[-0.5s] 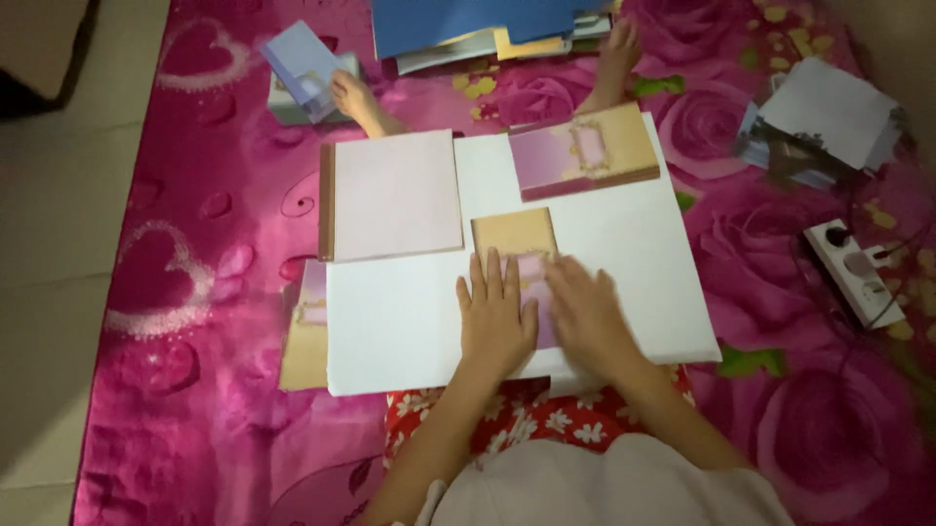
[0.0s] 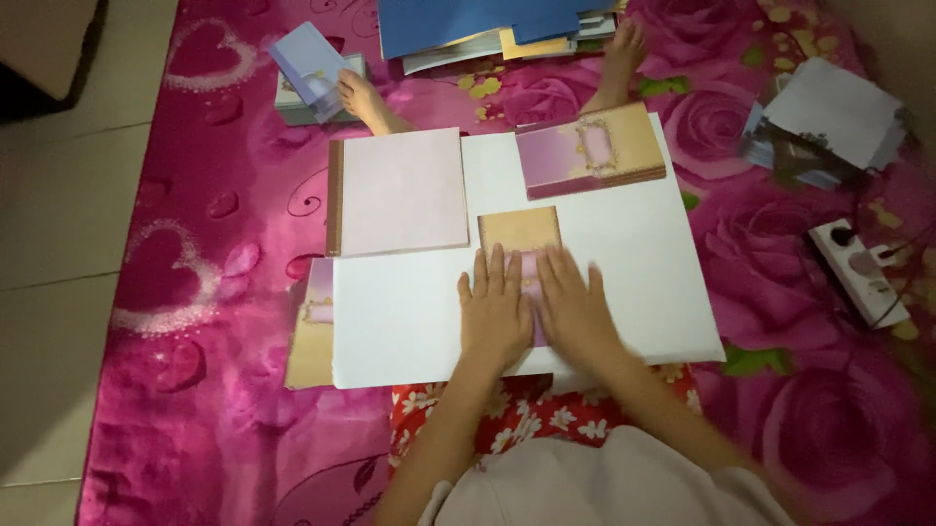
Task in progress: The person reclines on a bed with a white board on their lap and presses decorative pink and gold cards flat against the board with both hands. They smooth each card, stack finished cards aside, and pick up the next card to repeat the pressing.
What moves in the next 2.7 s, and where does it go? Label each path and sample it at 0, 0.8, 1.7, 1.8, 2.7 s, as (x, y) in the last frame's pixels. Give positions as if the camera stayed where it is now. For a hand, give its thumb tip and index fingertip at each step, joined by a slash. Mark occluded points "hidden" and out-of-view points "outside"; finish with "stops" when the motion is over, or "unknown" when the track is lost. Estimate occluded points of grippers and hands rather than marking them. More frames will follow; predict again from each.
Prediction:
right hand: (537, 296)/(539, 257) (543, 318)/(542, 279) (533, 257)/(532, 226) (537, 296)/(537, 261) (535, 265)/(534, 232)

